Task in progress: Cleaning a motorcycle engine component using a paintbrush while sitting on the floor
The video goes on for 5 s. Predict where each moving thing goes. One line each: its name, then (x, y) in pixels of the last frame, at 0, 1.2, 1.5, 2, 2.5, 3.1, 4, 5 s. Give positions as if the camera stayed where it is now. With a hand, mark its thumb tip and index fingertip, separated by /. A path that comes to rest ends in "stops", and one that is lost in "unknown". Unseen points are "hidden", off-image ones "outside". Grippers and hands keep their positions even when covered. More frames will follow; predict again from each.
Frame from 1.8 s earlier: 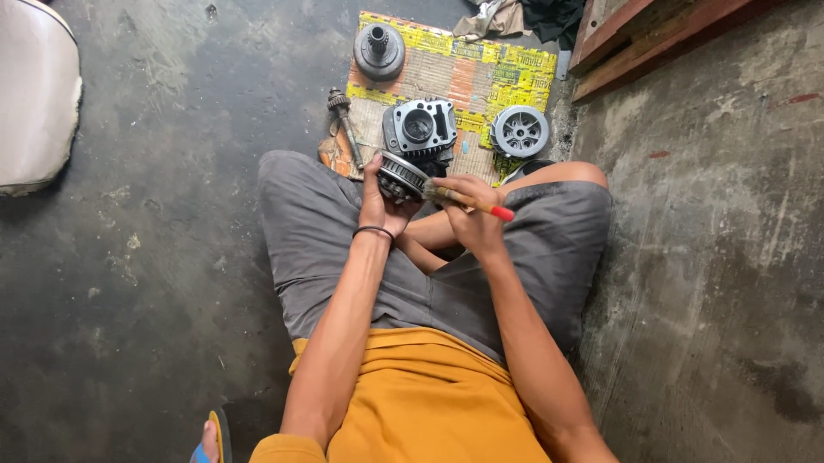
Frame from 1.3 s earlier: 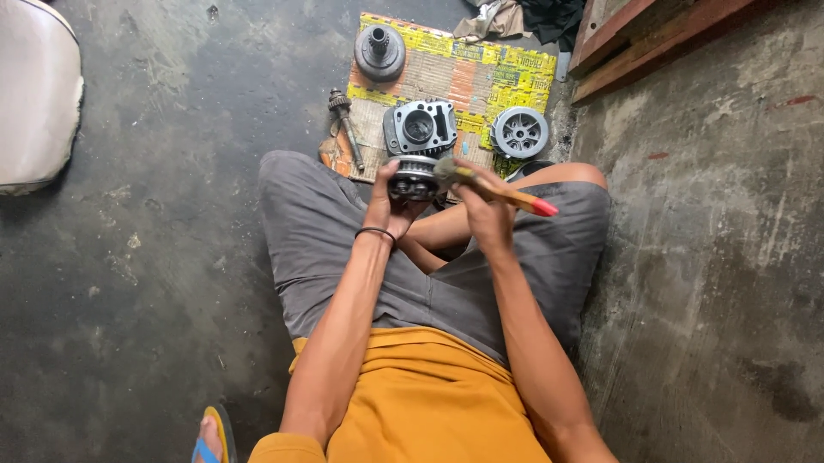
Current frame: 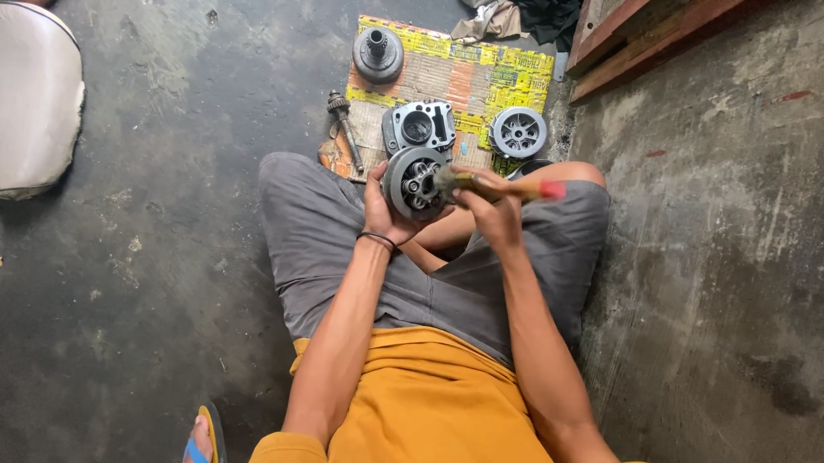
round metal clutch assembly: (417, 183) (418, 190) (417, 188) (416, 192) (420, 191) (416, 190) (411, 186) (397, 179)
wooden paintbrush with red tip: (497, 188) (471, 179) (457, 211) (474, 176) (484, 182) (481, 187) (478, 199) (437, 222)
left hand: (382, 155)/(428, 161) (398, 170)/(418, 169) (395, 164)/(421, 163) (398, 165)/(418, 157) (392, 166)/(424, 156) (377, 165)/(424, 166) (376, 158)/(412, 156) (364, 159)/(394, 156)
right hand: (445, 199)/(444, 179) (434, 201)/(443, 187) (440, 196)/(431, 182) (444, 189)/(454, 159) (447, 178)/(457, 177) (444, 180)/(446, 185) (436, 183)/(445, 205) (404, 206)/(428, 225)

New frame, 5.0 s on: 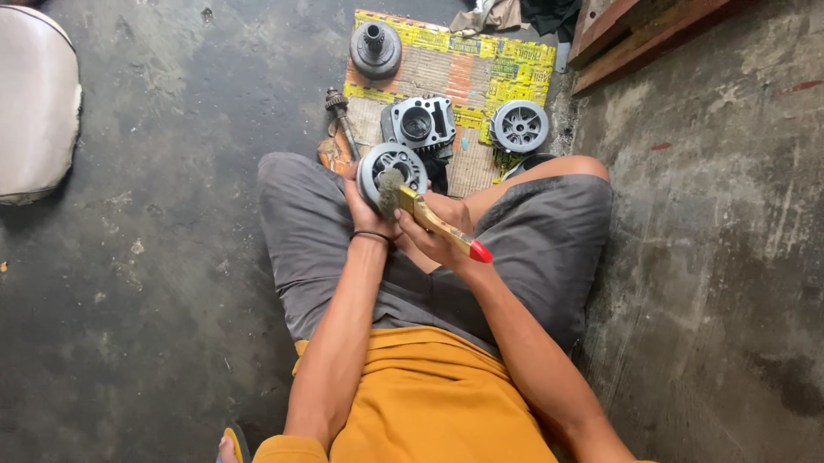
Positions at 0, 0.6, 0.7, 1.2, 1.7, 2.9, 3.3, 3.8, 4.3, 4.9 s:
round metal clutch assembly: (391, 177) (417, 193) (417, 192) (421, 197) (417, 194) (404, 179) stops
wooden paintbrush with red tip: (431, 220) (469, 189) (474, 185) (491, 175) (496, 174) (493, 180) (487, 184) (493, 182) (495, 178) (495, 175)
left hand: (357, 158)/(388, 154) (392, 161)/(418, 164) (392, 162)/(420, 163) (400, 167)/(421, 172) (389, 162)/(422, 166) (366, 152)/(402, 148) stops
right hand: (397, 206)/(422, 223) (432, 175)/(436, 192) (433, 171)/(441, 186) (453, 164)/(455, 169) (457, 160)/(459, 172) (446, 168)/(456, 177) (447, 182)/(461, 192) (451, 182)/(464, 192) (455, 183)/(469, 203) (460, 183)/(469, 189)

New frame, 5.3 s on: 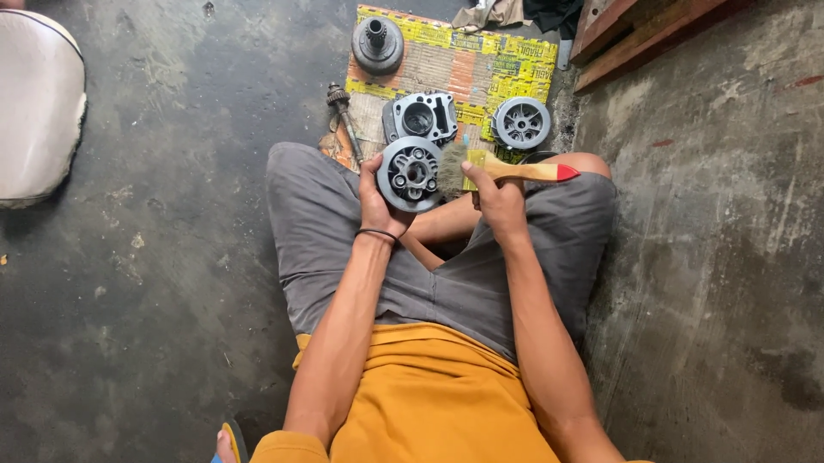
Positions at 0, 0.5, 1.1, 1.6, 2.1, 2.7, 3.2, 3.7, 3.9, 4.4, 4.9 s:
round metal clutch assembly: (412, 174) (409, 166) (414, 160) (412, 161) (411, 164) (412, 164) (405, 167) (411, 167) (408, 169) (400, 171) (395, 176)
wooden paintbrush with red tip: (505, 171) (499, 172) (500, 173) (491, 178) (496, 177) (496, 176) (490, 177) (455, 145) (444, 159) (440, 139) (446, 131)
left hand: (377, 153)/(400, 148) (383, 152)/(401, 151) (386, 151)/(402, 150) (389, 151)/(402, 147) (394, 159)/(402, 152) (398, 157)/(397, 150) (385, 153)/(396, 152) (382, 153)/(400, 154) (380, 153)/(397, 154) (376, 158)/(389, 159) (370, 167)/(382, 164)
right hand: (465, 166)/(474, 191) (457, 171)/(471, 203) (455, 176)/(469, 196) (447, 187)/(465, 207) (452, 177)/(470, 209) (454, 179)/(469, 204) (445, 183)/(459, 194) (452, 170)/(468, 155) (450, 175)/(461, 160) (453, 162)/(463, 146) (461, 150)/(469, 139)

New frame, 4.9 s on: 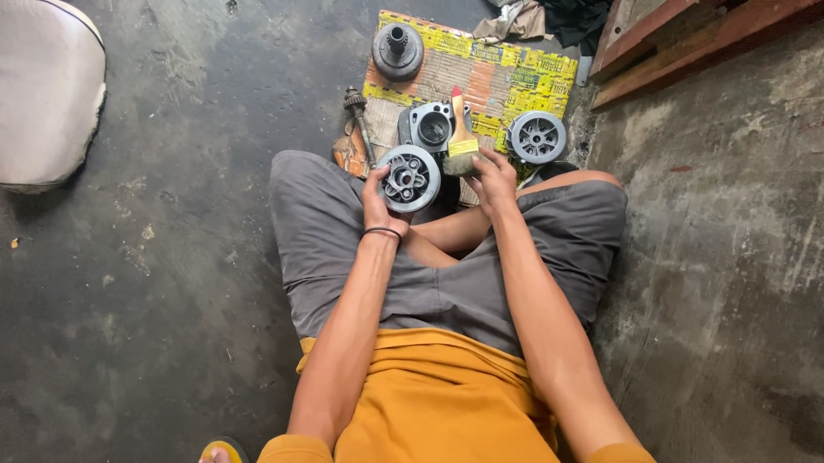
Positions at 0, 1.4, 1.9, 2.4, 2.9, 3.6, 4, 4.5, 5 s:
round metal clutch assembly: (407, 177) (458, 188) (470, 188) (478, 189) (443, 190) (438, 181) (442, 190) stops
left hand: (383, 167)/(395, 164) (470, 194)/(452, 170) (484, 202)/(455, 165) (490, 205)/(462, 168) (402, 165)/(426, 163) (381, 158)/(424, 172) (402, 143)/(424, 163) (425, 177)/(427, 172) (438, 193)/(425, 160)
right hand: (474, 155)/(483, 144) (501, 136)/(472, 167) (521, 139)/(481, 172) (524, 139)/(486, 169) (486, 156)/(467, 163) (493, 152)/(463, 165) (478, 141)/(465, 155) (471, 187)/(472, 167) (456, 202)/(470, 166)

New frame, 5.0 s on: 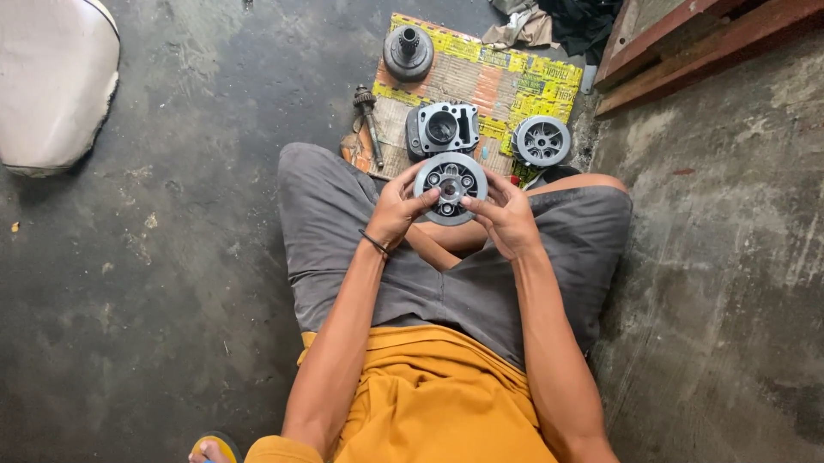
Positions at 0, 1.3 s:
round metal clutch assembly: (451, 188) (395, 169)
left hand: (443, 192)/(431, 161) (361, 155)/(386, 147)
right hand: (461, 202)/(475, 168) (472, 170)/(473, 164)

